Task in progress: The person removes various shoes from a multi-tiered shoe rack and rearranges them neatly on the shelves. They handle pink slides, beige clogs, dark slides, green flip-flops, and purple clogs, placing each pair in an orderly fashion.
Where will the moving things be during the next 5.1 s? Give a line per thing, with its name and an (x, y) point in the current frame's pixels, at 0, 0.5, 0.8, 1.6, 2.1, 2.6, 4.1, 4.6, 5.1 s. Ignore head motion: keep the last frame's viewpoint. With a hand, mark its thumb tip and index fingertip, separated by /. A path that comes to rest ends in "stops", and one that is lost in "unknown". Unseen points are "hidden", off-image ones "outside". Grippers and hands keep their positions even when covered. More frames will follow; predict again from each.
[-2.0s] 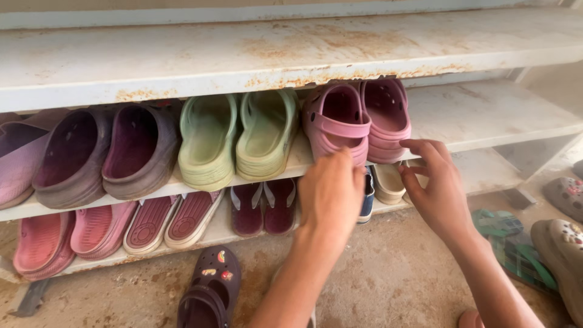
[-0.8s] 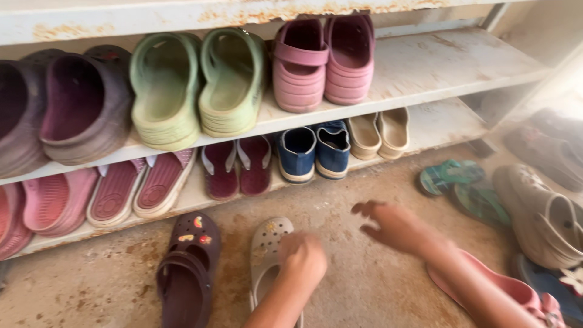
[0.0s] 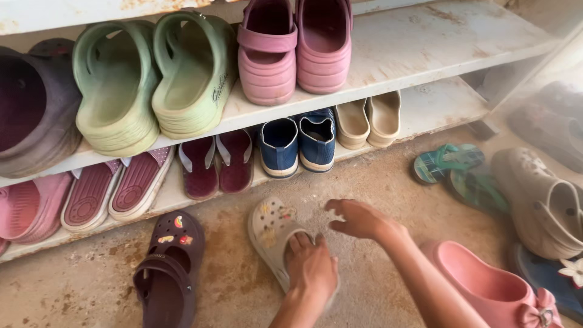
pink slide with bow: (490, 286) (490, 286) (489, 289) (489, 285) (482, 272) (469, 248) (451, 270) (452, 274) (449, 274)
pink slide with bow: hidden hidden hidden hidden (446, 322) (389, 208) (364, 240) (365, 260) (382, 267)
beige clog with charms: (284, 244) (338, 215) (333, 219) stops
left hand: (333, 256)/(313, 232) (368, 238)/(347, 216) (387, 263)/(373, 218) outside (397, 316)/(412, 287) (405, 254)/(406, 211) (375, 302)/(370, 286) (381, 239)/(383, 251) (426, 273)/(405, 274)
right hand: (330, 226)/(324, 207) (440, 261)/(455, 252) (463, 292)/(472, 283) (469, 288)/(476, 287) (465, 275)/(473, 276) (473, 263)/(464, 254) (466, 264)/(453, 252) (439, 229)/(433, 213) (451, 268)/(442, 225)

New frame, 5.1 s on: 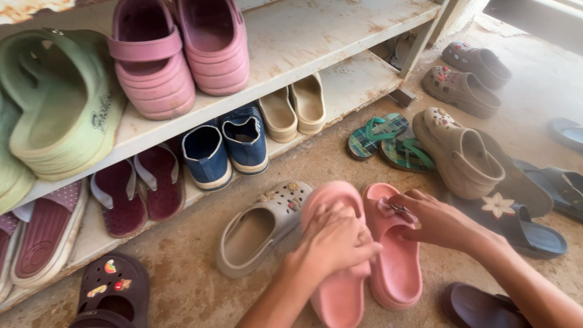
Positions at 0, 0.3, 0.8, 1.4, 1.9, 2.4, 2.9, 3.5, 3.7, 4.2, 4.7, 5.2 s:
pink slide with bow: (393, 246) (393, 244) (397, 219) (383, 215) (401, 201) (385, 191) (394, 208) (393, 211) (395, 205) (396, 205) (412, 68) (358, 30)
pink slide with bow: (335, 253) (330, 242) (335, 243) (333, 240) (326, 197) (331, 180) (337, 211) (348, 213) (350, 210) (350, 210) (339, 78) (298, 35)
left hand: (375, 249)/(358, 255) (348, 245)/(337, 216) (353, 278)/(329, 251) (360, 232)/(347, 229) (331, 188)/(329, 186) (341, 173)/(338, 169) (358, 216)/(350, 189) (374, 210)/(373, 196) (376, 210)/(372, 203) (378, 195)/(365, 192) (442, 99)/(372, 60) (365, 49)/(323, 29)
right hand: (399, 236)/(384, 197) (402, 236)/(395, 197) (418, 203)/(415, 173) (370, 204)/(378, 205) (403, 195)/(402, 197) (387, 187)/(387, 191) (396, 208)/(397, 201) (382, 218)/(381, 202) (376, 211)/(384, 193) (376, 197)/(385, 200) (381, 71)/(394, 67) (334, 17)/(342, 14)

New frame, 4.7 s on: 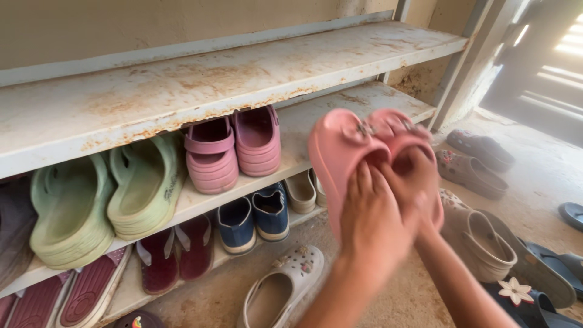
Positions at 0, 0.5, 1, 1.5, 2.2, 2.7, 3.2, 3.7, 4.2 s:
pink slide with bow: (405, 159) (363, 125) (355, 133) (350, 129) (335, 109) (338, 120) stops
pink slide with bow: (346, 169) (316, 131) (307, 126) (304, 123) (297, 120) (302, 127) stops
beige clog with charms: (284, 287) (284, 287) (284, 287) (284, 287) (284, 287) (282, 283) (278, 287) (288, 271) (288, 280)
beige clog with charms: (478, 239) (478, 239) (478, 239) (478, 239) (478, 239) (478, 239) (453, 232) (336, 278) (331, 278)
left hand: (420, 195)/(369, 161) (366, 149)/(335, 130) (333, 151)/(322, 151) (322, 157)/(312, 142) (307, 137)/(307, 120) (305, 267)/(304, 259) (292, 286)/(290, 267) (307, 273)/(296, 250) (318, 301)/(293, 260)
right hand: (378, 165)/(389, 162) (344, 120)/(350, 118) (346, 140)/(345, 129) (363, 161)/(336, 128) (336, 138)/(317, 110) (437, 234)/(439, 216) (454, 244)/(464, 245) (353, 296)/(356, 287) (334, 299)/(340, 284)

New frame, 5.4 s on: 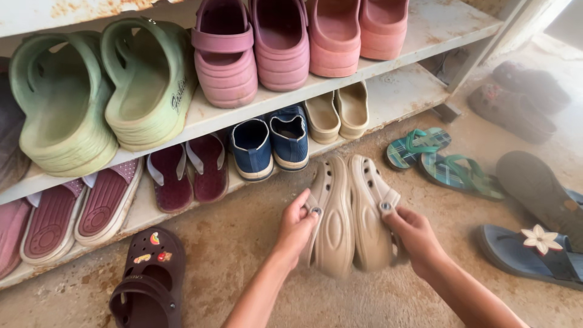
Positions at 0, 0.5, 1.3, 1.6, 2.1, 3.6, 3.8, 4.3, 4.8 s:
beige clog with charms: (328, 217) (329, 225) (316, 215) (316, 214) (305, 212) (310, 224) (338, 204) (436, 86) (501, 20)
beige clog with charms: (373, 214) (379, 205) (411, 214) (420, 210) (413, 215) (362, 201) (402, 176) (529, 34) outside
left hand: (317, 215)/(309, 191) (313, 221)/(309, 195) (303, 223)/(297, 190) (301, 217)/(298, 188) (307, 227)/(310, 190) (365, 191)/(346, 179) (417, 157)/(390, 141) (529, 19)/(487, 11) outside
right hand: (387, 213)/(379, 213) (387, 207)/(381, 209) (421, 227)/(419, 226) (427, 227)/(422, 231) (416, 223)/(419, 228) (348, 229)/(350, 216) (383, 208)/(384, 177) (482, 85)/(483, 65) (534, 12)/(528, 1)

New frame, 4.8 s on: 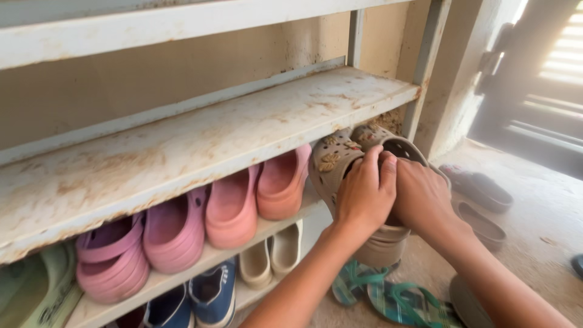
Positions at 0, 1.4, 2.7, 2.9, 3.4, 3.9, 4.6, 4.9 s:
beige clog with charms: (353, 193) (339, 143) (343, 151) stops
beige clog with charms: (401, 169) (377, 139) (383, 143) stops
dark slide with white flower: (469, 301) (469, 301) (516, 327) outside (466, 325) outside outside outside
left hand: (392, 157)/(380, 143) (358, 154)/(359, 149) (491, 323)/(497, 299) (501, 320)/(508, 294) (464, 326)/(469, 313) (430, 325)/(434, 324) outside outside
right hand: (387, 179)/(383, 167) (375, 165)/(371, 137) outside outside/(563, 322) outside/(512, 305) (503, 316)/(505, 296) (353, 316)/(357, 298) outside

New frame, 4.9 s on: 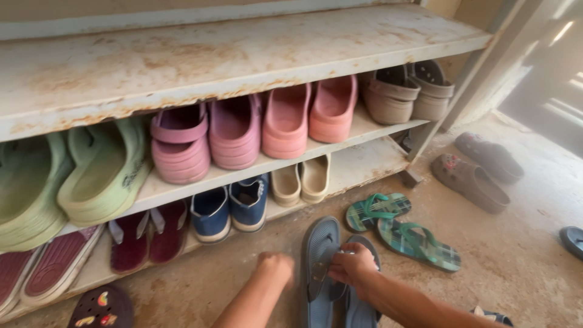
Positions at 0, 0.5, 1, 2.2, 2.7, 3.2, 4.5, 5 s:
dark slide with white flower: (363, 287) (357, 282) (355, 281) (348, 269) (349, 264) (386, 241) (384, 154) (395, 147)
dark blue-grey flip-flop: (322, 272) (319, 273) (314, 275) (315, 270) (312, 267) (346, 240) (355, 163) (353, 164)
left hand: (284, 281)/(283, 275) (321, 285)/(317, 277) (336, 283)/(330, 264) (335, 277)/(329, 260) (337, 271)/(330, 262) (375, 249)/(370, 241) (368, 185)/(366, 165) (359, 189)/(368, 165)
right hand: (335, 256)/(341, 248) (356, 262)/(355, 248) (365, 274)/(369, 247) (351, 260)/(359, 228) (334, 279)/(343, 265) (373, 255)/(379, 252) (370, 166)/(375, 159) (378, 185)/(378, 166)

